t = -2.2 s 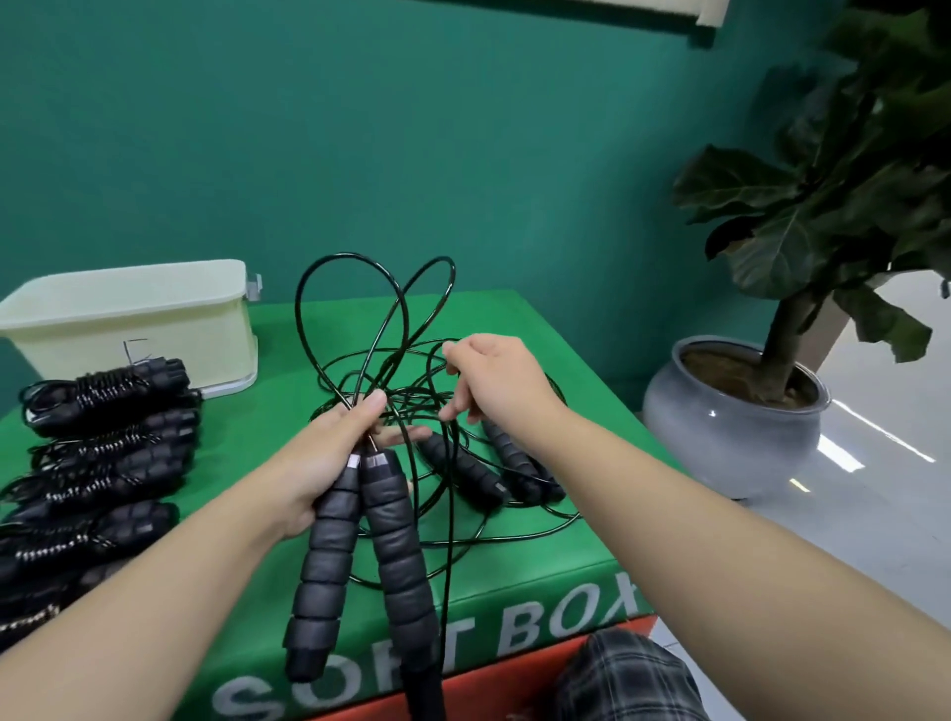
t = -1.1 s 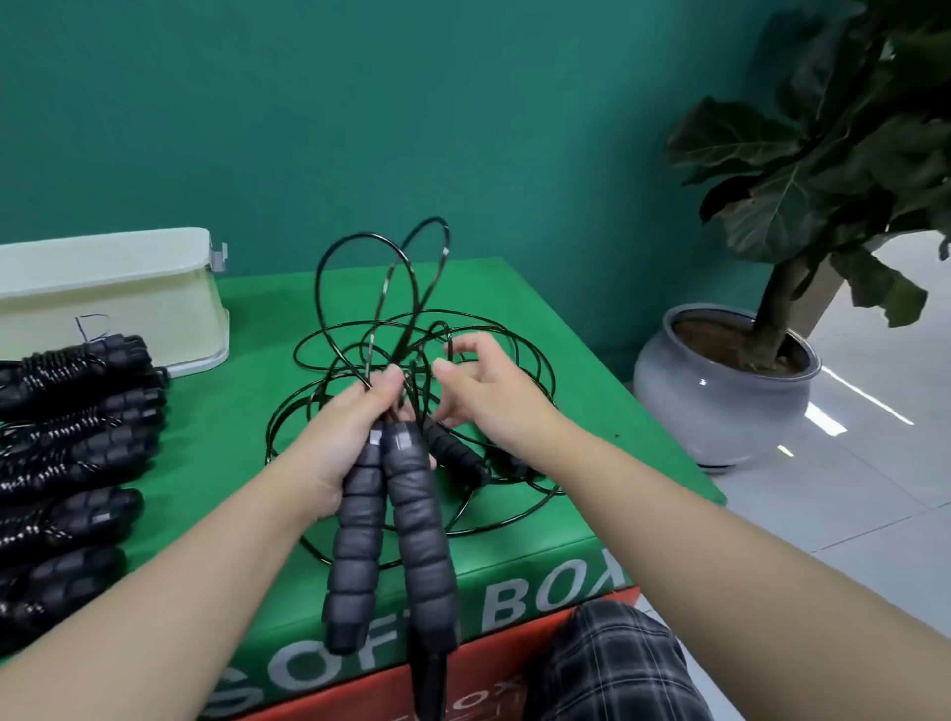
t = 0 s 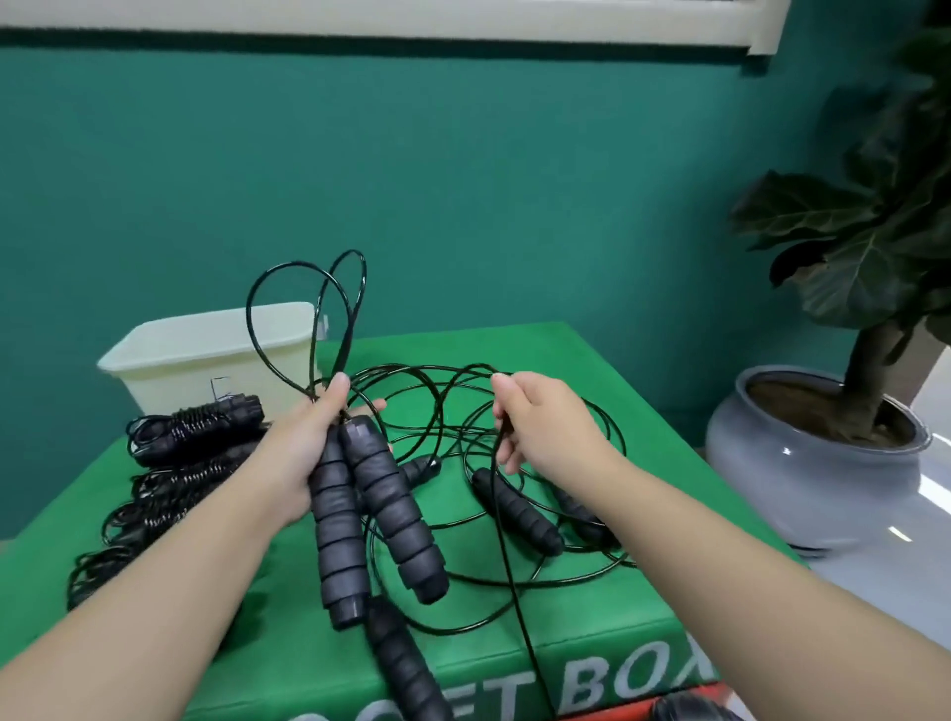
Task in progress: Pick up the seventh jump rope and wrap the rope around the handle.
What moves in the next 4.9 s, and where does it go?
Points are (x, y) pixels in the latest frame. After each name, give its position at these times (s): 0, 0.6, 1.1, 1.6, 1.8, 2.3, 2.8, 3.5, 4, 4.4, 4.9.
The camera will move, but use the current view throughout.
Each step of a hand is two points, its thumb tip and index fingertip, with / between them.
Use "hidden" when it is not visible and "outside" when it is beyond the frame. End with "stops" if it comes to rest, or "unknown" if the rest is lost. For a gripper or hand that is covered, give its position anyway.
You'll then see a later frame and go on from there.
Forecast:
black jump rope with foam handles: (404, 662) (449, 685) (465, 693) (463, 655) (511, 622) (542, 467) (549, 353) (599, 228) (617, 251) (585, 301) (532, 354)
black jump rope with foam handles: (367, 505) (381, 558) (415, 543) (388, 474) (368, 459) (263, 469) (193, 415) (376, 429) (432, 382) stops
left hand: (351, 370)/(359, 397) (453, 467)/(413, 445) (433, 445)/(418, 438) (376, 370)/(365, 364) (353, 357)/(345, 358) (283, 371)/(293, 362) (229, 350)/(229, 358) (384, 412)/(336, 393) (469, 375)/(452, 396) (590, 269)/(578, 260) (505, 314)/(458, 286)
right hand: (495, 374)/(496, 415) (463, 316)/(452, 344) (451, 357)/(447, 360) (438, 502)/(446, 533) (447, 447)/(454, 481) (520, 292)/(508, 296) (532, 175)/(515, 178) (587, 47)/(570, 57) (575, 72)/(557, 87) (545, 133)/(537, 149) (511, 206)/(513, 220)

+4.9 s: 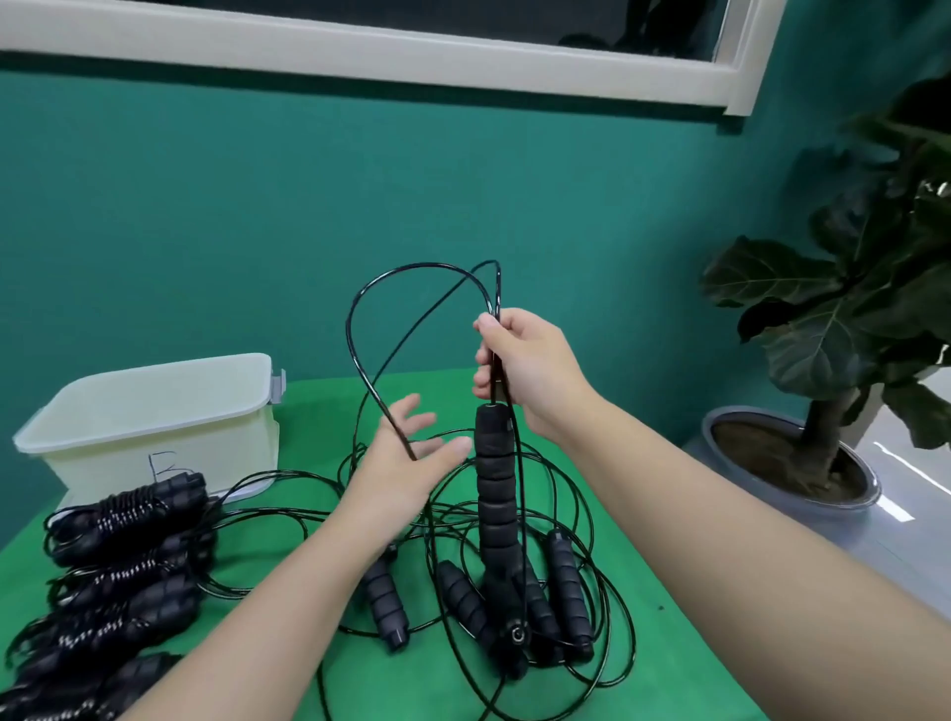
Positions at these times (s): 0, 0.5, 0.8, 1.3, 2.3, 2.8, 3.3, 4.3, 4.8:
black jump rope with foam handles: (498, 483) (461, 484) (504, 491) (456, 546) (406, 493) (338, 402) (301, 372) (349, 559) outside
black jump rope with foam handles: (556, 598) (556, 598) (556, 598) (556, 598) (556, 598) (546, 604) (551, 608) (563, 647) (563, 647)
left hand: (471, 437)/(422, 390) (471, 432)/(377, 342) (465, 440)/(457, 444) (499, 506)/(487, 492) (414, 439)/(401, 436) (304, 311)/(288, 312) (254, 249)/(230, 248) (334, 429)/(309, 436) (346, 620)/(329, 635)
right hand: (480, 320)/(482, 339) (446, 328)/(437, 334) (439, 332)/(425, 348) (426, 322)/(407, 336) (522, 478)/(519, 469) (532, 569)/(544, 562) (561, 307)/(557, 304) (495, 414)/(482, 400) (405, 715)/(384, 662)

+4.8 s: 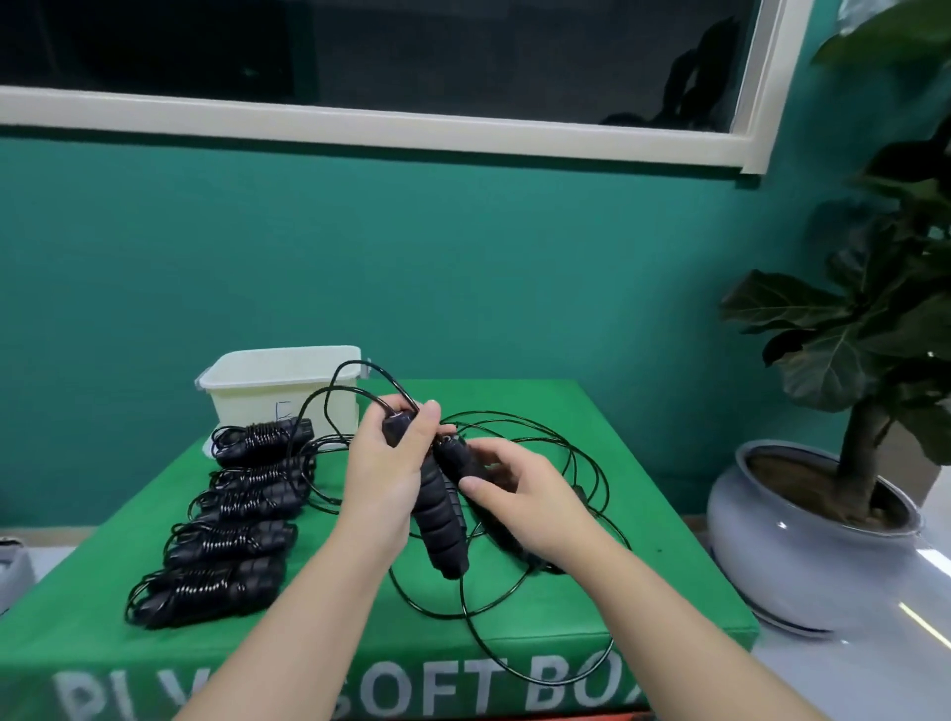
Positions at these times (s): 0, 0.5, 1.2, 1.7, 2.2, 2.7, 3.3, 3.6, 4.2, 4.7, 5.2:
black jump rope with foam handles: (453, 491) (474, 607) (495, 642) (535, 628) (514, 674) (534, 661) (610, 593) (596, 618) (589, 604) (622, 575) (633, 593)
left hand: (437, 399)/(427, 407) (381, 522)/(443, 481) (497, 618)/(474, 568) (435, 587)/(449, 660) (469, 641)/(461, 639) (503, 696)/(487, 601) (514, 649)/(506, 579) (524, 660)/(550, 582) (538, 696)/(558, 643) (446, 566)/(450, 561) (470, 652)/(469, 636)
right hand: (459, 480)/(450, 448) (472, 565)/(479, 537) (480, 698)/(500, 560) (575, 669)/(563, 585) (566, 693)/(534, 594) (593, 667)/(557, 592) (563, 632)/(579, 635) (561, 620)/(524, 634) (526, 649)/(533, 644) (551, 627)/(554, 610) (565, 636)/(558, 610)

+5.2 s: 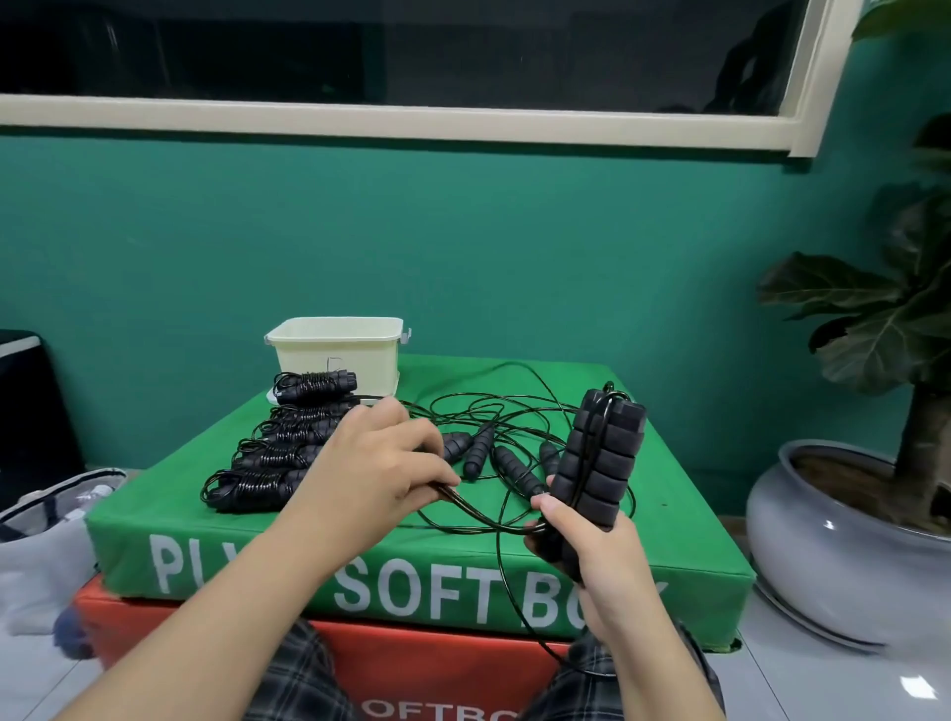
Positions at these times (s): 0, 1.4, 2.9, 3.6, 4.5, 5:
black jump rope with foam handles: (593, 473) (403, 582) (508, 478) (503, 487) (470, 458) (473, 460)
left hand: (451, 497)/(452, 489) (438, 463)/(428, 505) (507, 551)/(496, 596) (479, 509)/(470, 543) (479, 492)/(457, 524) (468, 487)/(447, 498)
right hand: (532, 502)/(534, 495) (441, 639)/(436, 572) (510, 545)/(527, 524) (484, 510)/(469, 528) (473, 506)/(502, 460) (508, 492)/(490, 495)

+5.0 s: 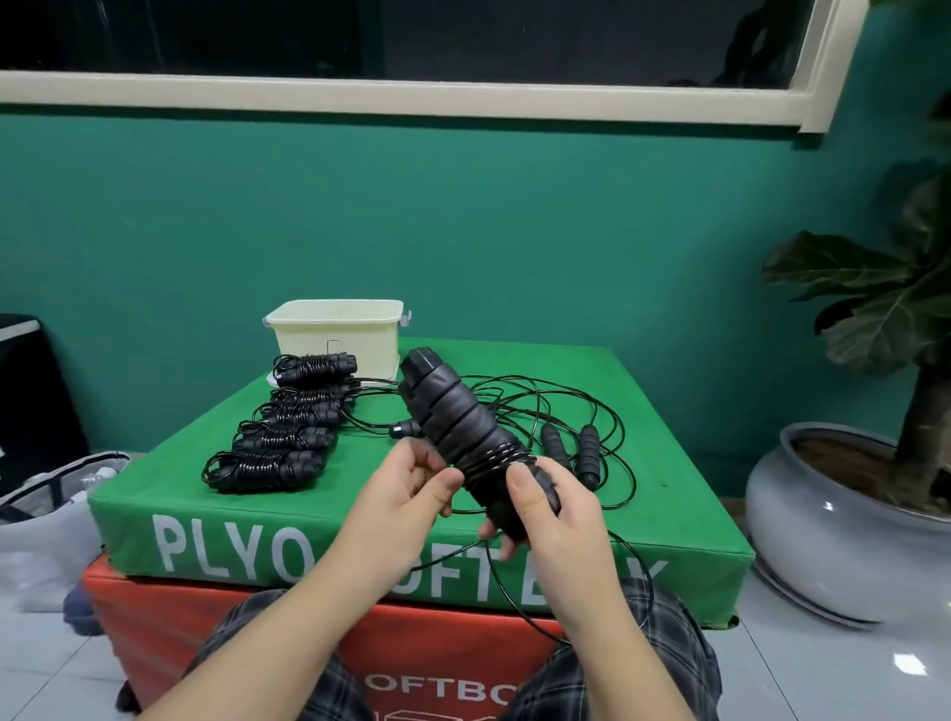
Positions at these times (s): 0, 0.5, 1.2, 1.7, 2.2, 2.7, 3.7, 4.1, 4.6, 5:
black jump rope with foam handles: (473, 439) (470, 435) (486, 436) (483, 448) (497, 431) (501, 424) (491, 428) (513, 424) (490, 440) (494, 439)
left hand: (467, 465)/(446, 477) (472, 448)/(437, 500) (483, 473)/(476, 491) (474, 472)/(443, 524) (487, 464)/(466, 508) (474, 461)/(498, 457) (477, 448)/(483, 495) (482, 451)/(506, 449) (467, 446)/(474, 482) (471, 456)/(482, 488)
right hand: (507, 469)/(489, 474) (509, 466)/(504, 424) (493, 471)/(516, 418) (529, 441)/(503, 456) (461, 499)/(511, 419) (479, 488)/(516, 431) (484, 481)/(520, 393) (499, 462)/(538, 402) (510, 462)/(504, 427) (528, 446)/(525, 408)

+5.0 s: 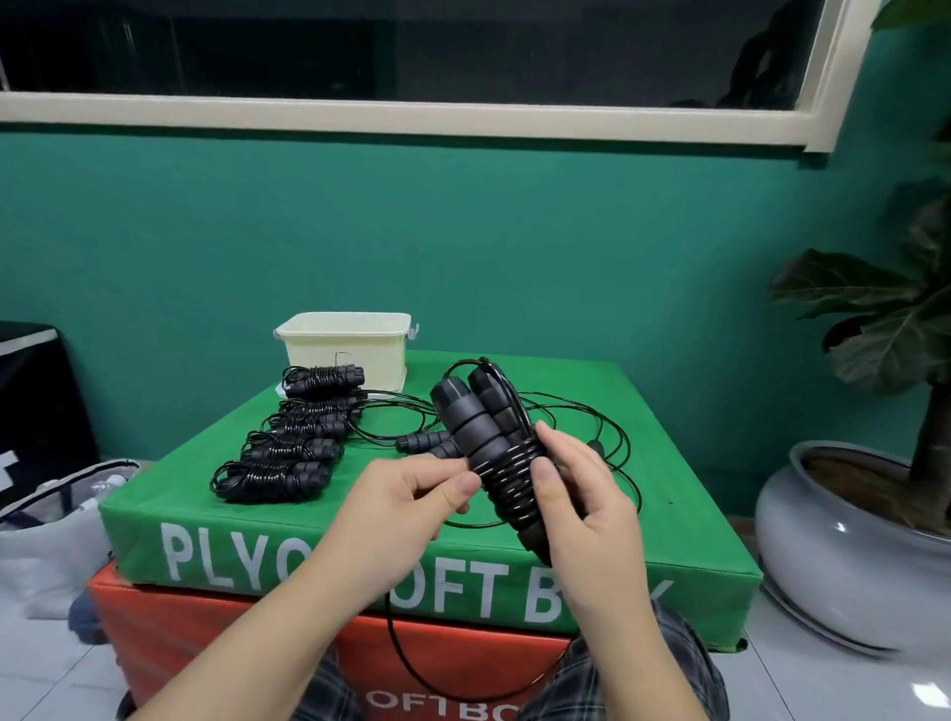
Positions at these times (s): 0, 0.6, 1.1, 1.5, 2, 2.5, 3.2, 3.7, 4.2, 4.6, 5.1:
black jump rope with foam handles: (498, 453) (512, 455) (492, 464) (495, 458) (509, 448) (485, 474) (500, 455) (490, 466) (485, 462) (504, 454) (493, 459)
left hand: (475, 470)/(486, 502) (462, 474)/(495, 448) (469, 459)/(478, 521) (473, 472)/(457, 516) (471, 478)/(497, 487) (457, 463)/(474, 477) (462, 475)/(482, 453) (457, 462)/(460, 452) (458, 453)/(431, 513) (460, 472)/(477, 469) (462, 467)/(446, 478)
right hand: (531, 462)/(528, 424) (511, 469)/(528, 434) (524, 468)/(498, 451) (512, 470)/(517, 421) (491, 488)/(529, 421) (503, 490)/(491, 450) (468, 509)/(510, 432) (511, 492)/(508, 446) (519, 473)/(498, 424) (460, 515)/(527, 425) (476, 503)/(508, 434)

